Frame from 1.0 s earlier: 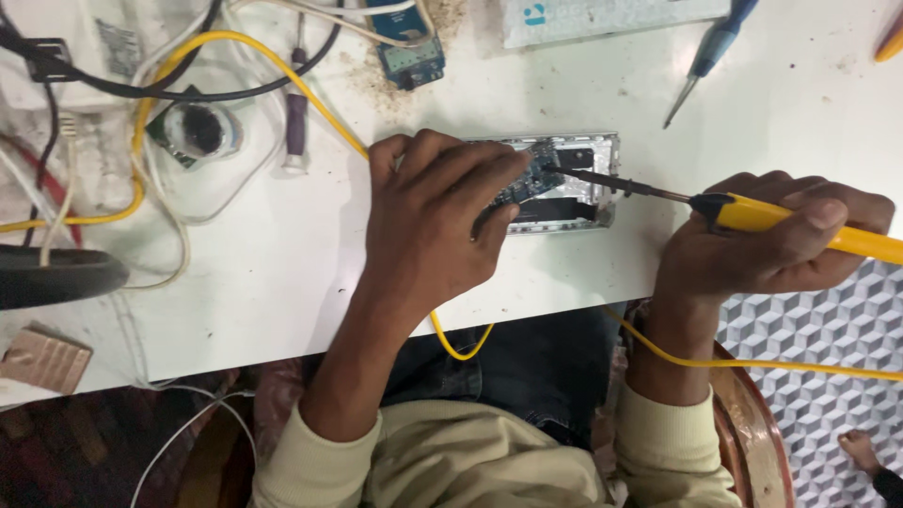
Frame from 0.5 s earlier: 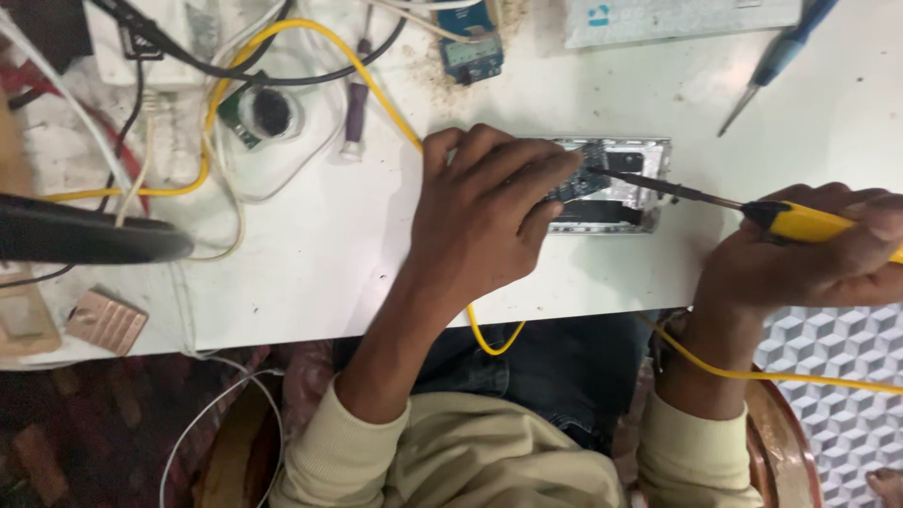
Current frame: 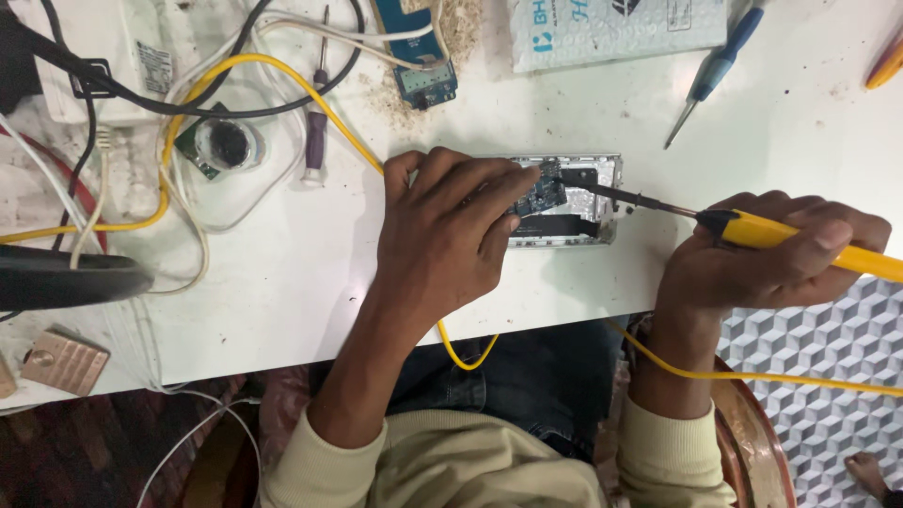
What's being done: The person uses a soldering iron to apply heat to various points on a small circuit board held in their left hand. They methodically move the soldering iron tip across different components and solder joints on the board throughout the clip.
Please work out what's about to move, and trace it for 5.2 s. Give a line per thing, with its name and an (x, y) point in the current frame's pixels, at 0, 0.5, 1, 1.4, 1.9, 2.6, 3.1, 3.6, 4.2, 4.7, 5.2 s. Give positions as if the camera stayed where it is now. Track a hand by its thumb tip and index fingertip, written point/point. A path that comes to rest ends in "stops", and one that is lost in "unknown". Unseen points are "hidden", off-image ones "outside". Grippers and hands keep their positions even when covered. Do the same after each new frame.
yellow soldering iron: (751, 230) (747, 224) (746, 225) (747, 224) (757, 224) (759, 237) (767, 212) (772, 93) (823, 120) (802, 151) (807, 150)
small dark blue circuit board: (533, 190) (539, 186) (539, 187) (541, 186) (539, 183) (536, 188) (542, 185) (543, 203) (558, 202) (549, 197) (546, 192)
left hand: (510, 215)/(532, 171) (514, 215)/(538, 166) (515, 215)/(538, 168) (518, 214)/(540, 168) (511, 211)/(536, 165) (528, 221)/(528, 175) (525, 219)/(511, 177) (530, 231)/(515, 206) (540, 228)/(524, 199) (538, 225)/(542, 182) (540, 234)/(537, 184)
right hand: (840, 234)/(813, 211) (836, 223)/(810, 207) (831, 221)/(802, 206) (838, 222)/(802, 208) (837, 227)/(824, 211) (851, 247)/(810, 216) (848, 216)/(824, 192) (845, 42)/(826, 44) outside/(874, 86) outside/(866, 106) outside/(870, 114)

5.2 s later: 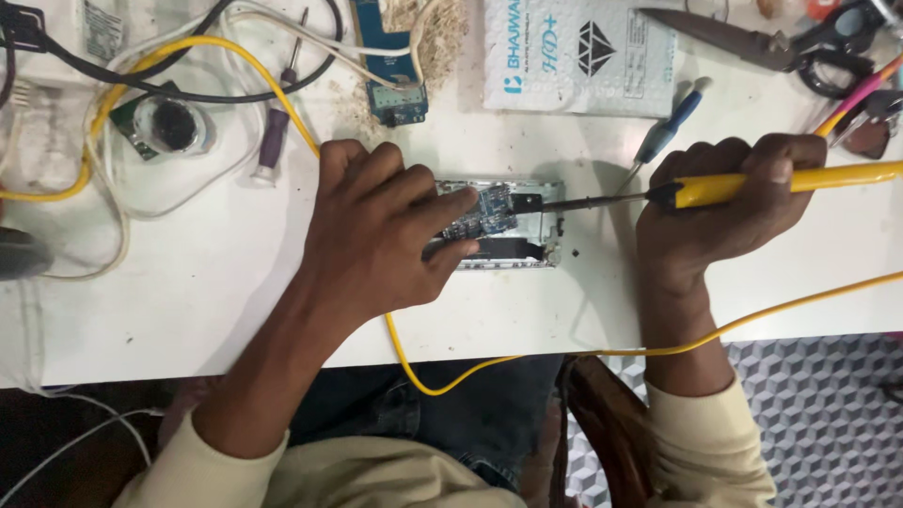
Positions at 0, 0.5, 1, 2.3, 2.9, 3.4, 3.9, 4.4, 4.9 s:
yellow soldering iron: (703, 190) (697, 192) (691, 195) (711, 182) (688, 181) (685, 177) (685, 175) (683, 178) (675, 173)
left hand: (473, 256)/(470, 203) (469, 240)/(467, 195) (472, 241)/(467, 196) (447, 197)/(448, 198) (476, 242)/(463, 204) stops
right hand: (791, 161)/(748, 164) (762, 161)/(750, 148) (766, 164)/(737, 160) (809, 153)/(761, 144) (772, 156)/(734, 156) (756, 159)/(727, 148) (755, 151)/(729, 146) (746, 156)/(722, 144) (730, 146)/(712, 133)

